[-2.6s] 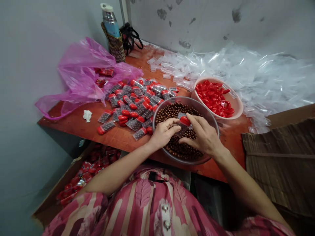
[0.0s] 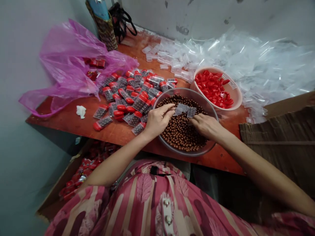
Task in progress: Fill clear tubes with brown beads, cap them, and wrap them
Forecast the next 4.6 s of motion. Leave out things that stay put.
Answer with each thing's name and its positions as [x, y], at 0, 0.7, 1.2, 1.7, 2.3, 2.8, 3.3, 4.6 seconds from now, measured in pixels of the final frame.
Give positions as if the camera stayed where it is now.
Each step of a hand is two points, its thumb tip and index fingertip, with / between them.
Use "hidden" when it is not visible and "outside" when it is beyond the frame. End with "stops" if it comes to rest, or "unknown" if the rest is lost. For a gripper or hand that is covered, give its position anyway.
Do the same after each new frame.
clear tube of brown beads: [191, 122] [184, 117] [182, 116] [181, 114] [183, 115] [181, 121] [179, 122] [182, 122]
red cap: hidden hidden hidden hidden [219, 93] [188, 119] [183, 122] [186, 116]
left hand: [173, 111]/[176, 105] [181, 121]/[183, 110] [184, 117]/[182, 112] [182, 116]/[182, 112] [182, 117]/[183, 113] [183, 123]/[187, 117] [181, 125]/[186, 122] [181, 119]/[186, 113]
right hand: [192, 123]/[189, 123] [188, 121]/[187, 116] [189, 129]/[186, 124] unknown

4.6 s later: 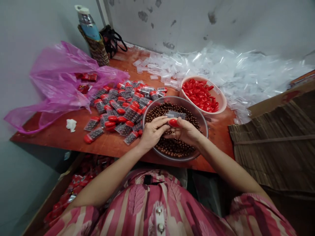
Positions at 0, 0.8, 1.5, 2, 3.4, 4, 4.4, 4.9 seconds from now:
clear tube of brown beads: [171, 116] [169, 119] [166, 128] [169, 125] [173, 121] [171, 127] [174, 124] [174, 126]
left hand: [170, 126]/[174, 120] [158, 118]/[161, 112] [158, 120]/[162, 113] [166, 126]/[171, 119] [170, 125]/[172, 118] [161, 117]/[163, 110] [172, 126]/[174, 121] [172, 126]/[175, 121]
right hand: [177, 120]/[169, 120] [177, 116]/[176, 113] [167, 132]/[167, 127] [169, 128]/[169, 122] [172, 129]/[172, 123] [170, 134]/[168, 130] [172, 131]/[175, 127] [176, 133]/[171, 122]

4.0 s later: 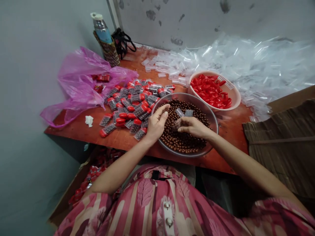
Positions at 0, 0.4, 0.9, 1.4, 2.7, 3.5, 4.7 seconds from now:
left hand: [168, 112]/[169, 105] [179, 121]/[181, 116] [178, 121]/[181, 117] [180, 117]/[179, 116] [177, 125]/[182, 124] [176, 122]/[181, 116] [151, 122]/[147, 107]
right hand: [177, 130]/[175, 126] [179, 126]/[182, 122] [183, 128]/[177, 117] [216, 89]/[222, 93] [178, 126]/[177, 122] [182, 117]/[174, 119] [188, 96]/[186, 89]

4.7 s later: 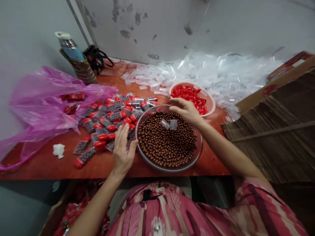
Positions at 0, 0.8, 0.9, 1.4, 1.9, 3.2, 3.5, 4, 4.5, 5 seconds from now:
clear tube of brown beads: [165, 124] [168, 129] [171, 127] [157, 138] [165, 135] [160, 141] [166, 132] [168, 134] [164, 133] [163, 132]
left hand: [137, 141]/[129, 127] [156, 137]/[157, 129] [156, 136]/[157, 129] [149, 133]/[150, 126] [159, 133]/[163, 129] [149, 131]/[150, 122] [166, 136]/[166, 127] [169, 138]/[168, 130] [165, 134]/[165, 128] [164, 133]/[163, 128]
right hand: [169, 110]/[167, 102] [173, 128]/[167, 124] [174, 129]/[169, 129] [159, 143]/[156, 134] [169, 138]/[168, 128] [161, 142]/[160, 137] [168, 137]/[168, 129] [173, 137]/[172, 133] [194, 108]/[190, 107] [194, 107]/[193, 106]

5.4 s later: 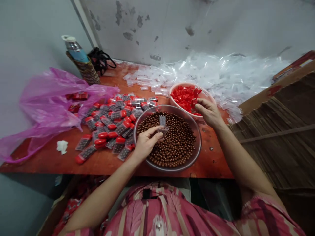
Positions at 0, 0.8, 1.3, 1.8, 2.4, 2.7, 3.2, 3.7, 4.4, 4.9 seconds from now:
clear tube of brown beads: [163, 131] [160, 138] [164, 141] [159, 133] [157, 132] [157, 131] [125, 104] hidden hidden hidden
red cap: [195, 103] [163, 133] [168, 137] [162, 128] [158, 124] [158, 125] [124, 95] hidden hidden hidden
clear tube of brown beads: [162, 120] [162, 120] [162, 120] [162, 120] [162, 120] [162, 120] [162, 120] [162, 119] [157, 131] [163, 131]
left hand: [163, 133]/[165, 127] [162, 141]/[167, 135] [167, 145]/[170, 144] [160, 134]/[163, 130] [158, 132]/[160, 129] [159, 132]/[161, 128] [128, 102]/[126, 97] [147, 126]/[147, 117] [144, 126]/[147, 118] [162, 134]/[163, 127]
right hand: [195, 105]/[192, 102] [171, 139]/[163, 135] [172, 141]/[161, 130] [164, 142]/[162, 121] [158, 139]/[158, 119] [158, 136]/[157, 121] [176, 126]/[175, 113] [160, 123]/[166, 119] [158, 135]/[154, 129] [165, 137]/[164, 131]

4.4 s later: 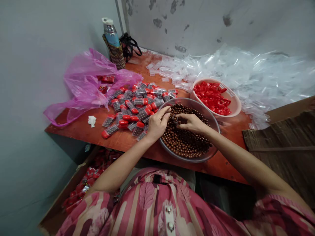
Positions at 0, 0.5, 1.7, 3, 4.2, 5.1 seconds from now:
clear tube of brown beads: [177, 122] [186, 122] [188, 119] [181, 123] [177, 123] [181, 126]
left hand: [168, 114]/[171, 107] [183, 125]/[185, 118] [185, 122]/[183, 118] [181, 125]/[184, 121] [182, 123]/[184, 118] [180, 125]/[184, 120]
right hand: [177, 126]/[173, 120] [186, 128]/[185, 122] [212, 103]/[214, 103] [189, 126]/[184, 120] [202, 124]/[193, 120] [186, 122]/[183, 121]

